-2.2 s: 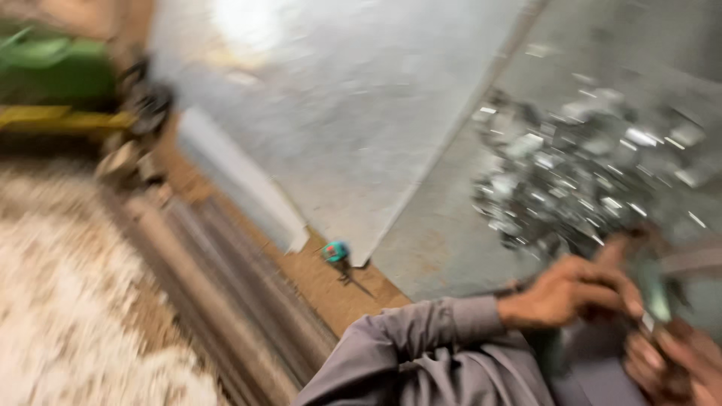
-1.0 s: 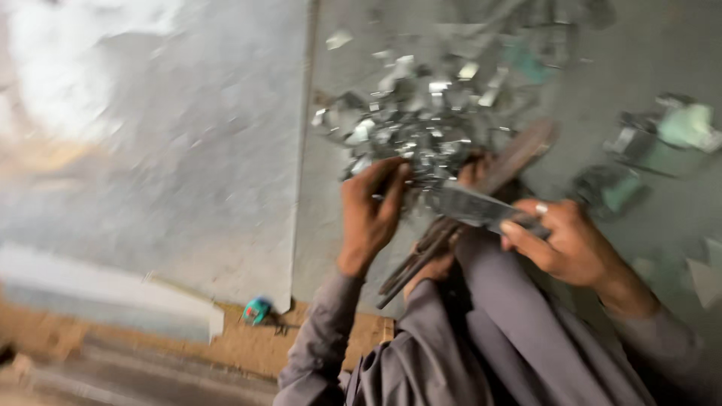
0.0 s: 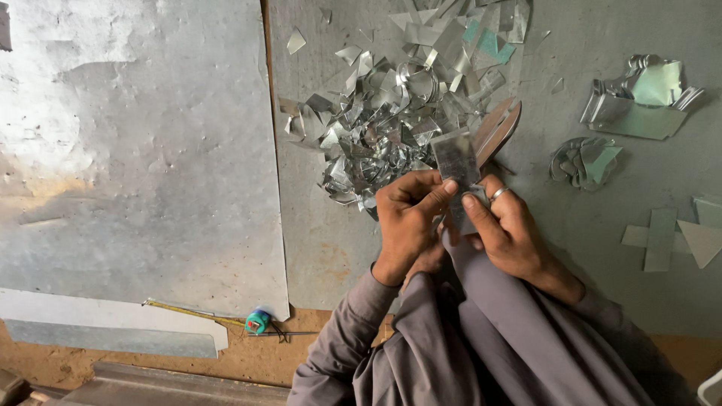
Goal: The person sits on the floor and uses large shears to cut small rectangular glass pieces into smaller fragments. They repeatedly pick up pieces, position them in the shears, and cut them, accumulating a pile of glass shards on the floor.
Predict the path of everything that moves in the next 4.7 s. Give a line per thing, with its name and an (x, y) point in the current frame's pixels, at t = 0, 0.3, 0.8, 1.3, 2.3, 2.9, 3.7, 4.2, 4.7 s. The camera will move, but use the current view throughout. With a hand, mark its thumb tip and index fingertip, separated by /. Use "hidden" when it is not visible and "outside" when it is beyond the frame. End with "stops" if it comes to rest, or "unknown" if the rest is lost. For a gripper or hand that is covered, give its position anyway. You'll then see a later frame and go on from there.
notched shiny template piece: (460, 175) (458, 177) (462, 182) (484, 154) (526, 100) (472, 151) (475, 154) (477, 154) (474, 144)
small rectangular greenish strip: (458, 169) (458, 175) (462, 180) (484, 151) (526, 97) (472, 151) (475, 154) (477, 154) (474, 144)
left hand: (450, 184)/(446, 183) (447, 181)/(434, 141) (450, 180)/(441, 144) (463, 231)/(465, 141) (407, 275)/(396, 243) (412, 287)/(398, 240) (413, 274)/(405, 258) (413, 274)/(406, 256) (414, 284)/(396, 241)
right hand: (468, 199)/(471, 210) (468, 206)/(467, 210) (470, 212)/(473, 215) (469, 210)/(468, 192) (516, 136)/(524, 141) (479, 182)/(490, 197) (480, 187)/(489, 199) (482, 184)/(481, 187) (494, 169)/(493, 167)

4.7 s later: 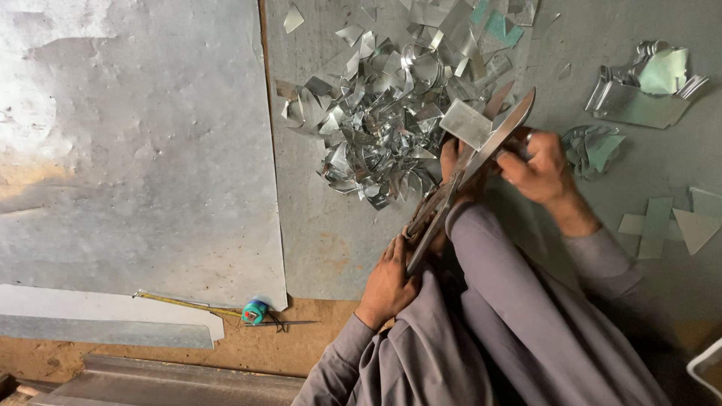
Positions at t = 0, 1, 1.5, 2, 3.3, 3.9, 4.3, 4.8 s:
large metal shears: (460, 180) (461, 181) (460, 181) (458, 181) (480, 153) stops
notched shiny template piece: (478, 131) (467, 147) (465, 151) (461, 151) (491, 168) (481, 197) (488, 187) (487, 194)
small rectangular greenish strip: (478, 131) (465, 147) (461, 152) (459, 152) (516, 160) (510, 192) (522, 181) (531, 182)
left hand: (416, 275)/(398, 232) (417, 278)/(400, 225) (408, 267)/(402, 247) (407, 269)/(396, 238) (491, 193)/(490, 184) (478, 205)/(480, 216) (453, 181)/(440, 173) (471, 187)/(462, 147)
right hand: (499, 157)/(498, 155) (501, 156)/(505, 162) (497, 158)/(497, 161) (495, 156)/(497, 163) (517, 198)/(501, 201) (509, 215)/(497, 220) (515, 211)/(502, 221) (504, 215)/(492, 225)

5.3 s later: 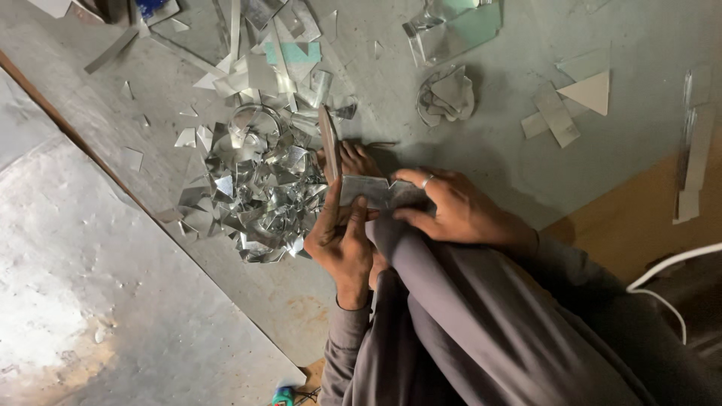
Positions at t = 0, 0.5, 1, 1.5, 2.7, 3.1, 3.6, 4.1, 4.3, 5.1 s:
large metal shears: (334, 175) (334, 175) (334, 175) (334, 175) (334, 175) (334, 175) (334, 175) (334, 175) (334, 175) (360, 183)
notched shiny template piece: (381, 194) (389, 195) (458, 89) (451, 83) (543, 107) (542, 106) (422, 143) (397, 167) (387, 177) (334, 133)
small rectangular greenish strip: (381, 194) (392, 194) (452, 83) (446, 79) (456, 92) stops
small rectangular greenish strip: (555, 115) (555, 115) (555, 115) (555, 115) (555, 115) (547, 107) (422, 149) (381, 186) (363, 202) (279, 172)
left hand: (360, 200)/(338, 178) (386, 201)/(363, 172) (390, 203)/(380, 188) (390, 202)/(384, 192) (389, 201)/(384, 194) (388, 199)/(383, 191) (425, 202)/(419, 147) (406, 200)/(401, 162) (400, 232)/(357, 174) (363, 294)/(335, 256)
right hand: (399, 214)/(399, 173) (402, 210)/(405, 174) (455, 109)/(467, 80) (451, 104)/(463, 73) (534, 125)/(560, 108) (529, 122)/(542, 115) (428, 173)/(425, 156) (421, 213)/(406, 193) (404, 201)/(406, 196) (353, 157)/(353, 166)

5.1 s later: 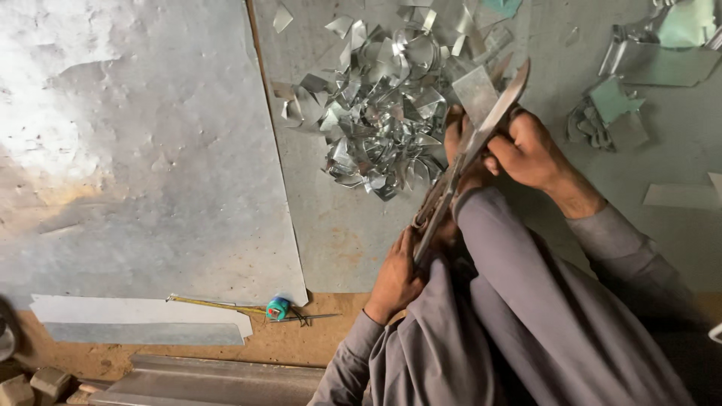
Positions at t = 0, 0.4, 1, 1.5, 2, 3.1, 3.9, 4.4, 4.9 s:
notched shiny template piece: (483, 104) (475, 111) (476, 118) (478, 119) (478, 120) (476, 128) (472, 131) (471, 129) (532, 62)
small rectangular greenish strip: (482, 101) (468, 111) (463, 120) (462, 124) (459, 128) (463, 130) (454, 139) (454, 138) (537, 60)
left hand: (418, 270)/(406, 225) (420, 272)/(408, 225) (428, 258)/(414, 237) (427, 254)/(415, 236) (427, 251)/(416, 236) (427, 266)/(406, 225) (424, 254)/(413, 240) (422, 253)/(412, 239) (432, 231)/(422, 213)
right hand: (488, 134)/(484, 143) (487, 148)/(488, 163) (490, 153)/(491, 165) (493, 154)/(494, 164) (494, 150)/(486, 151) (512, 136)/(510, 141) (507, 139)/(509, 144) (503, 142)/(503, 142) (558, 100)/(564, 105)

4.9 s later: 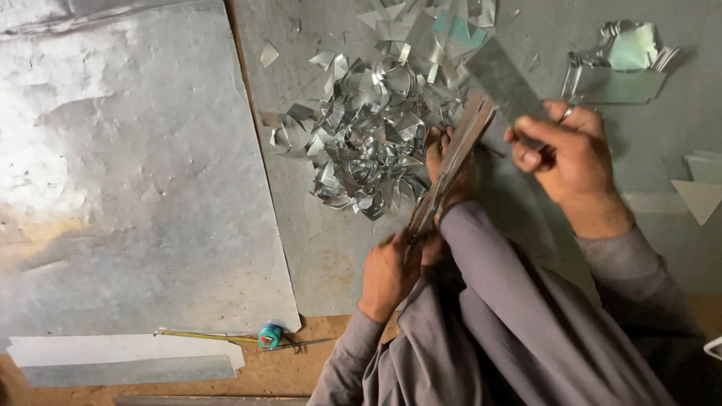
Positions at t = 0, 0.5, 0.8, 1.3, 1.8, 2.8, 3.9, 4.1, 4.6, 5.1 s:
large metal shears: (447, 175) (469, 158) (469, 158) (469, 158) (469, 158) (469, 158) (446, 184) (450, 180) (452, 183) (450, 186)
notched shiny template piece: (508, 88) (481, 149) (476, 158) (467, 188) (458, 219) (448, 179) (530, 78) (498, 92) (461, 138) (461, 138)
small rectangular greenish strip: (508, 88) (481, 149) (476, 158) (467, 188) (458, 219) (448, 179) (530, 78) (498, 92) (461, 138) (461, 138)
left hand: (422, 246)/(412, 228) (467, 176)/(469, 160) (470, 188)/(470, 173) (460, 201)/(458, 218) (408, 195)/(413, 181) (434, 183)/(418, 148) (423, 265)/(402, 246) (412, 278)/(397, 242) (416, 284)/(399, 241) (419, 276)/(407, 254)
right hand: (533, 122)/(538, 127) (512, 175)/(501, 175) (510, 184)/(509, 191) (505, 203)/(492, 200) (485, 227)/(483, 220) (461, 210)/(452, 207) (520, 112)/(526, 110) (498, 133)/(499, 135) (473, 173)/(482, 185) (474, 174)/(478, 182)

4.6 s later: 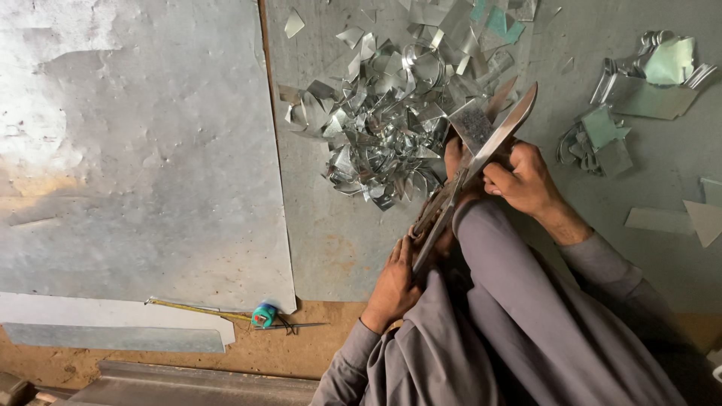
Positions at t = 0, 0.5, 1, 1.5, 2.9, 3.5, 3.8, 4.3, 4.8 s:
large metal shears: (464, 178) (462, 181) (464, 176) (464, 175) (464, 179) (464, 176) (463, 174) (460, 178) (511, 144)
notched shiny template piece: (478, 132) (478, 132) (479, 133) (479, 134) (469, 142) (467, 144) (466, 142) (558, 77) (524, 139)
small rectangular greenish strip: (478, 132) (478, 132) (479, 133) (479, 134) (469, 142) (467, 144) (466, 142) (558, 77) (524, 139)
left hand: (418, 278)/(403, 233) (423, 270)/(411, 247) (420, 262)/(409, 245) (416, 263)/(408, 243) (428, 266)/(405, 231) (419, 259)/(411, 243) (421, 259)/(411, 242) (418, 268)/(407, 239) (518, 173)/(524, 147)
right hand: (487, 169)/(495, 182) (488, 170)/(491, 179) (487, 169)/(490, 181) (490, 168)/(487, 173) (501, 148)/(506, 154) (500, 150)/(504, 158) (501, 152)/(502, 158) (560, 107)/(561, 113) (539, 176)/(535, 179)

